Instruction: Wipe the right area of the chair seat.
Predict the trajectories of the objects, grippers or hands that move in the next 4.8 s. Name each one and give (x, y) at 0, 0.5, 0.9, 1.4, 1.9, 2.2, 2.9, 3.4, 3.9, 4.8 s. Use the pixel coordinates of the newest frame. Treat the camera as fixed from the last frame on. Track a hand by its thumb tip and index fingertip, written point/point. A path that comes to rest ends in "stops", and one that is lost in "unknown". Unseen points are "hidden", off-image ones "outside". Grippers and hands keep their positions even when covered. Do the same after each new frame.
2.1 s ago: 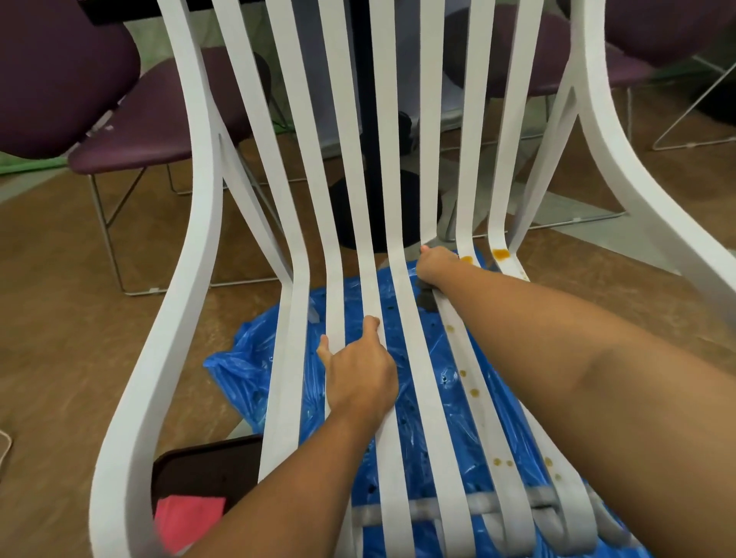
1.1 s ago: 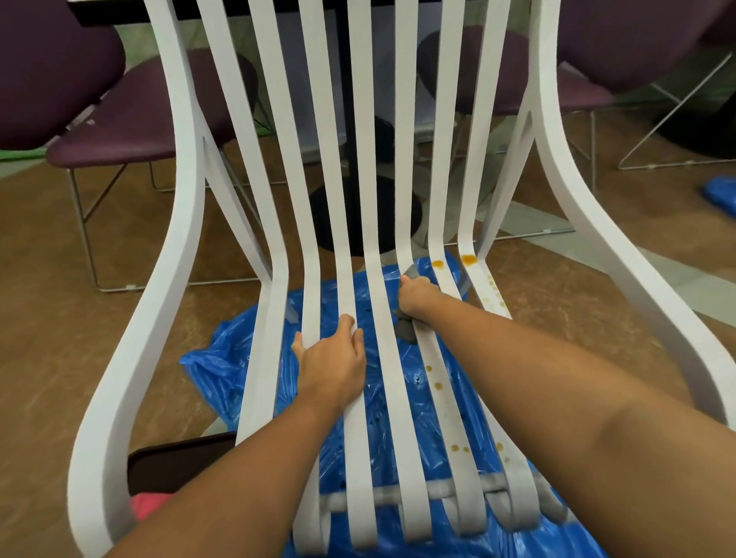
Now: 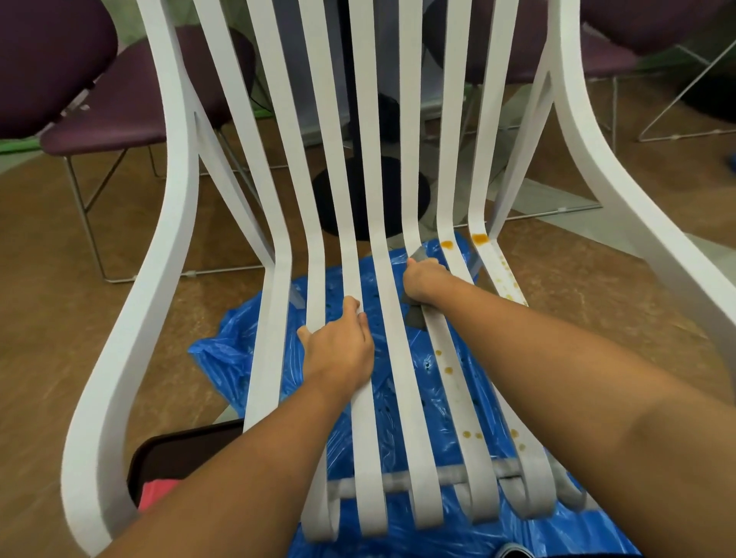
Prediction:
gray cleaning cloth: (417, 255) (419, 260) (426, 284) (432, 308) (441, 331) (434, 309) (438, 330) (448, 366) (450, 380) (414, 249)
left hand: (359, 307)/(358, 310) (358, 306)/(359, 308) (357, 307)/(359, 310) (357, 348)/(347, 296) (366, 363)/(350, 332) stops
right hand: (417, 278)/(421, 259) (413, 278)/(424, 269) (420, 290)/(433, 302) (426, 314)/(439, 328) (436, 340)/(448, 352) (425, 316)/(440, 328) (432, 340)/(447, 351) (446, 382)/(456, 384) (449, 405)/(474, 387) (416, 289)/(417, 283)

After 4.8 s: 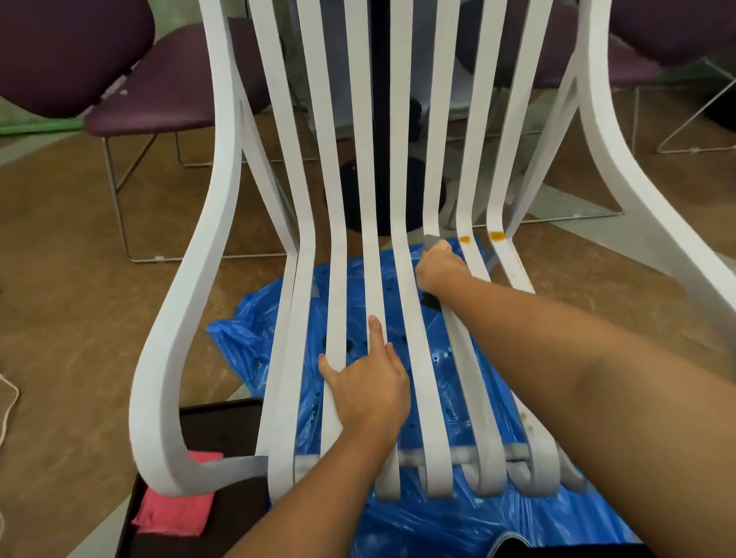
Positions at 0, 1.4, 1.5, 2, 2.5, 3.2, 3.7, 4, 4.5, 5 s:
gray cleaning cloth: (432, 243) (483, 459) (484, 471) (482, 394) (438, 254) (443, 284) (483, 450) (483, 468) (506, 430) (567, 410)
right hand: (433, 281)/(434, 276) (495, 471)/(484, 463) (495, 481)/(491, 465) (483, 402)/(480, 424) (438, 267)/(446, 267) (439, 295)/(461, 296) (484, 461)/(486, 452) (494, 480)/(494, 457) (513, 445)/(492, 448) (643, 427)/(594, 426)

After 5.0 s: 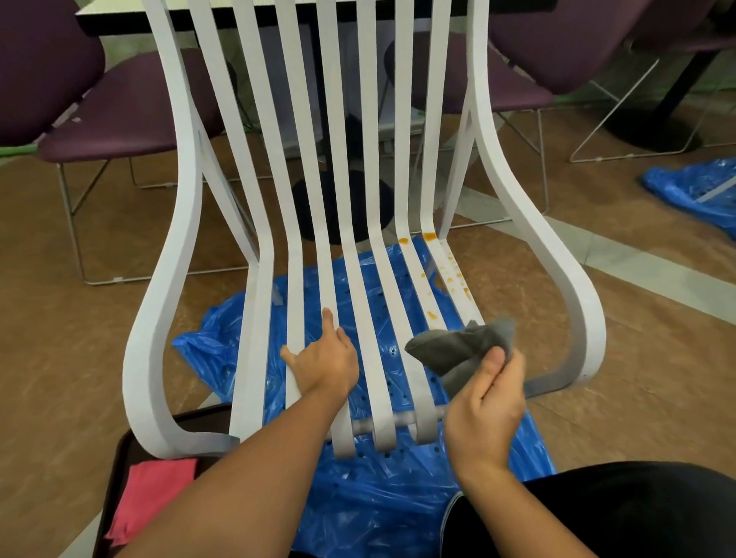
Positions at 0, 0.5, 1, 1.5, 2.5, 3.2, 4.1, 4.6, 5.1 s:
gray cleaning cloth: (460, 350) (436, 365) (447, 378) (439, 335) (420, 284) (433, 318) (401, 225) (415, 274) (448, 360)
right hand: (504, 352)/(479, 359) (433, 380)/(432, 379) (448, 392)/(457, 392) (443, 332)/(452, 351) (412, 286)/(428, 298) (425, 323)/(442, 333) (395, 235)/(404, 238) (409, 279)/(424, 286) (441, 367)/(454, 383)

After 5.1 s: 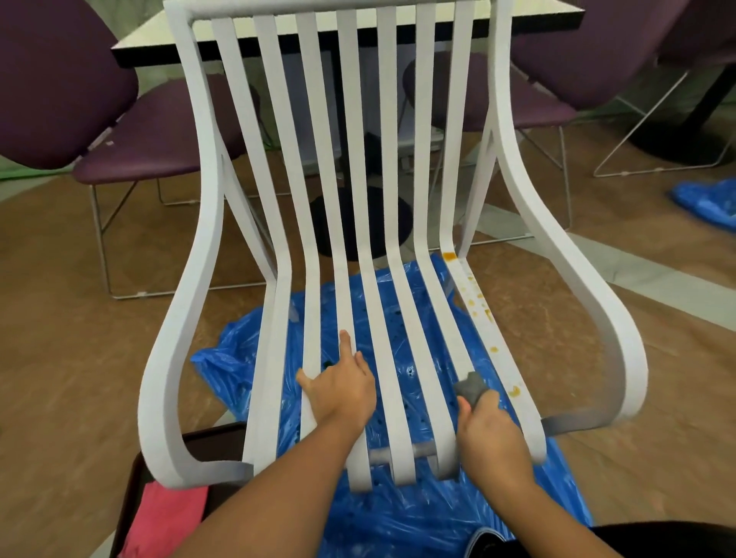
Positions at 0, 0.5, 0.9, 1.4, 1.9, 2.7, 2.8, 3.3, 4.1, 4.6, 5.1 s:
gray cleaning cloth: (470, 389) (436, 291) (417, 230) (421, 183) (436, 300) (488, 413) (481, 388) (432, 273) (466, 360) (487, 450) (488, 403)
right hand: (462, 396)/(476, 414) (430, 293)/(443, 303) (420, 239)/(428, 236) (413, 198)/(421, 190) (439, 327)/(455, 305) (490, 406)/(478, 440) (476, 382)/(475, 415) (427, 275)/(434, 281) (458, 364)/(473, 375) (492, 446)/(503, 429) (481, 398)/(482, 425)

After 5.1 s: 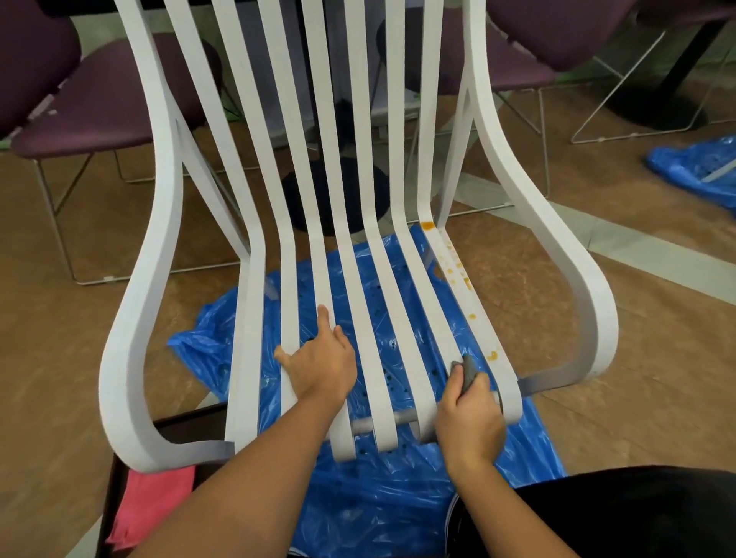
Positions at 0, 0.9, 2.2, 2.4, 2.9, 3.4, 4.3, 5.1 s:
gray cleaning cloth: (467, 372) (427, 279) (474, 341) (475, 316) (479, 322) (456, 274) (470, 310) (478, 320)
right hand: (460, 367)/(461, 393) (429, 290)/(431, 287) (451, 344)/(500, 334) (463, 307)/(482, 331) (475, 314)/(489, 339) (448, 273)/(461, 288) (471, 305)/(477, 325) (475, 317)/(483, 337)

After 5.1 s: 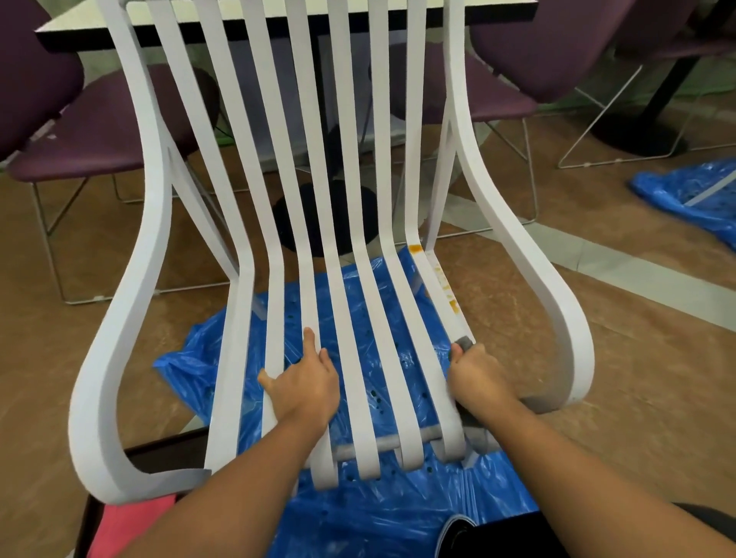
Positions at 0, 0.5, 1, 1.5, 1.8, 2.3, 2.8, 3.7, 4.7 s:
gray cleaning cloth: (463, 344) (421, 257) (415, 240) (426, 260) (415, 233) (420, 257) (444, 305) (423, 259) (489, 410)
right hand: (460, 341)/(469, 361) (414, 257)/(419, 269) (416, 253)/(416, 245) (422, 258)/(428, 273) (412, 238)/(419, 245) (423, 258)/(424, 259) (450, 298)/(453, 315) (423, 269)/(428, 267) (504, 405)/(498, 405)

